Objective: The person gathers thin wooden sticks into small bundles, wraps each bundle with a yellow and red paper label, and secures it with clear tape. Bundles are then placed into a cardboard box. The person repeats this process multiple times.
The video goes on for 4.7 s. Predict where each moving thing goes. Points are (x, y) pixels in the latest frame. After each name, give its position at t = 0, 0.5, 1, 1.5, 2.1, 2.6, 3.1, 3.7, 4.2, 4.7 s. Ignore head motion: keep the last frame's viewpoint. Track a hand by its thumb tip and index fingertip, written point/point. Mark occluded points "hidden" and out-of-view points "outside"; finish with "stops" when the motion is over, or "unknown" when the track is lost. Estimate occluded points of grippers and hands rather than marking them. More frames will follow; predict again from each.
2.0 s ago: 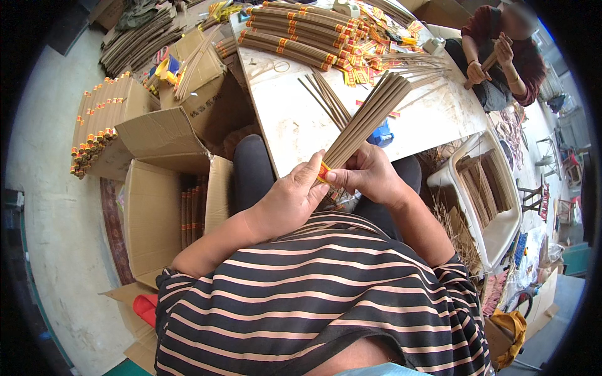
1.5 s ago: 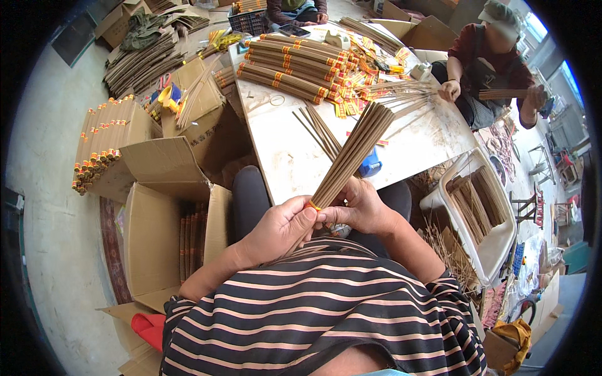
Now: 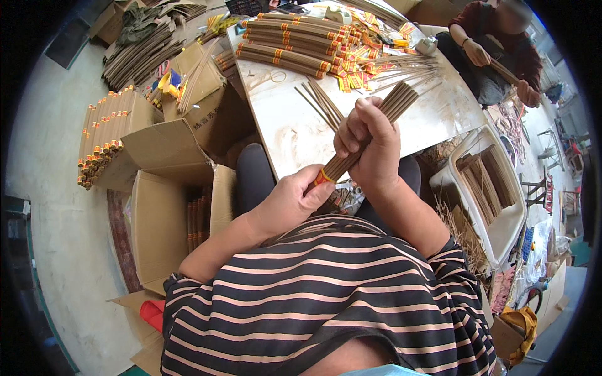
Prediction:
bundle of thin wooden sticks with a yellow and red label: (340, 163) (342, 159) (317, 125) (350, 124) (360, 101) (356, 101) (354, 102) (354, 100) (362, 109) (363, 129)
left hand: (334, 186)/(331, 184) (330, 186)/(330, 192) (321, 141)/(322, 146) (353, 126)/(353, 136) (367, 92)/(368, 101) (361, 91)/(364, 100) (360, 91)/(362, 101) (359, 91)/(362, 100) (366, 109)/(369, 115) (374, 144)/(373, 140)
right hand: (363, 100)/(366, 115) (346, 104)/(354, 120) (391, 117)/(388, 117) (373, 135)/(375, 138) (374, 139)/(374, 141) (388, 148)/(383, 148) (380, 149)/(378, 153) (389, 147)/(385, 150) (406, 129)/(405, 145) (377, 137)/(376, 149)

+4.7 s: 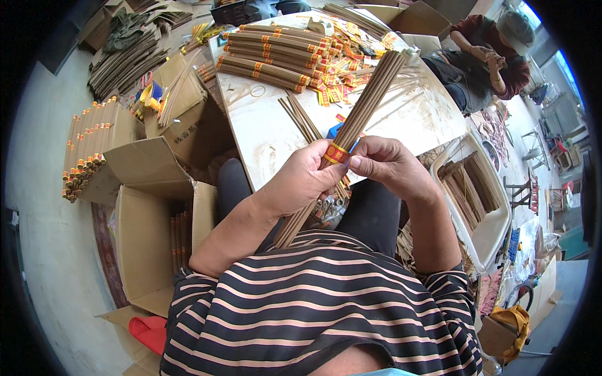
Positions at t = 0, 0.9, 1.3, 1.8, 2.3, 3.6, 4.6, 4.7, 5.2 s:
bundle of thin wooden sticks with a yellow and red label: (339, 150) (339, 152) (340, 156) (345, 157) (341, 153) (318, 152) (267, 101) (266, 103) (241, 126)
left hand: (350, 165)/(350, 160) (347, 170)/(349, 161) (347, 177)/(350, 171) (335, 161)/(352, 166) (328, 155)/(350, 142) (299, 151)/(340, 142) (290, 133)/(290, 121) (290, 136)/(288, 125) (224, 112)/(215, 72)
right hand: (353, 159)/(352, 171) (342, 163)/(344, 169) (342, 173)/(348, 171) (345, 178)/(351, 168) (341, 180)/(353, 164) (324, 161)/(322, 152) (281, 172)/(294, 159) (282, 172)/(296, 159) (292, 167)/(300, 153)

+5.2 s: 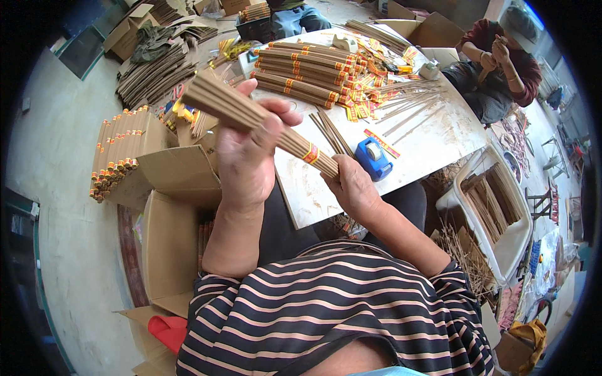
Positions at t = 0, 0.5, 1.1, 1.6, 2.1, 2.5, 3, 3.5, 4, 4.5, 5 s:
bundle of thin wooden sticks with a yellow and red label: (280, 136) (286, 158) (295, 167) (295, 169) (296, 166) (302, 148) (311, 149) (309, 158) (313, 145) (312, 143) (292, 137)
left hand: (272, 121)/(260, 86) (280, 120)/(279, 106) (270, 121)/(277, 105) (265, 123)/(273, 107) (272, 124)/(278, 106) (318, 127)/(312, 117) (330, 120)/(318, 118) (329, 116)/(312, 119) (340, 116)/(324, 123) (334, 113)/(320, 119) (273, 63)/(265, 75)
right hand: (325, 177)/(332, 164) (298, 199)/(302, 184) (326, 186)/(305, 186) (328, 184)/(307, 189) (327, 188)/(305, 186) (300, 186)/(299, 164) (294, 175)/(297, 160) (296, 185)/(298, 173) (301, 171)/(303, 158) (297, 171)/(297, 144) (301, 176)/(305, 154)

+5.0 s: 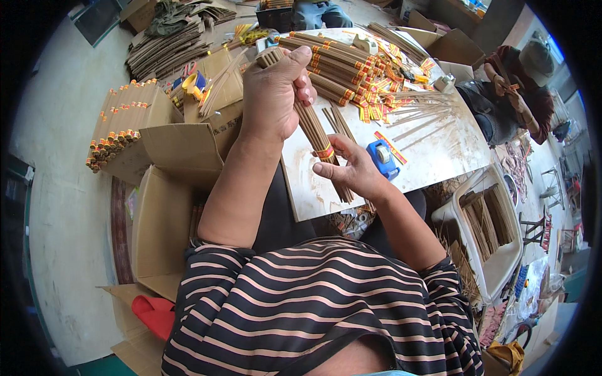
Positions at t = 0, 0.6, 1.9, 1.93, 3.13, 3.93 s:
bundle of thin wooden sticks with a yellow and red label: (311, 127) (332, 125) (343, 153) (343, 153) (318, 238) (315, 209)
left hand: (307, 49)/(296, 60) (337, 54)/(331, 67) (381, 148)/(358, 151) (380, 146)/(358, 150) (339, 201)/(345, 220) (332, 188)/(333, 210)
right hand: (313, 168)/(318, 147) (326, 158)/(337, 148) (319, 180)/(316, 146) (324, 180)/(321, 143) (343, 200)/(342, 195) (385, 135)/(389, 134)

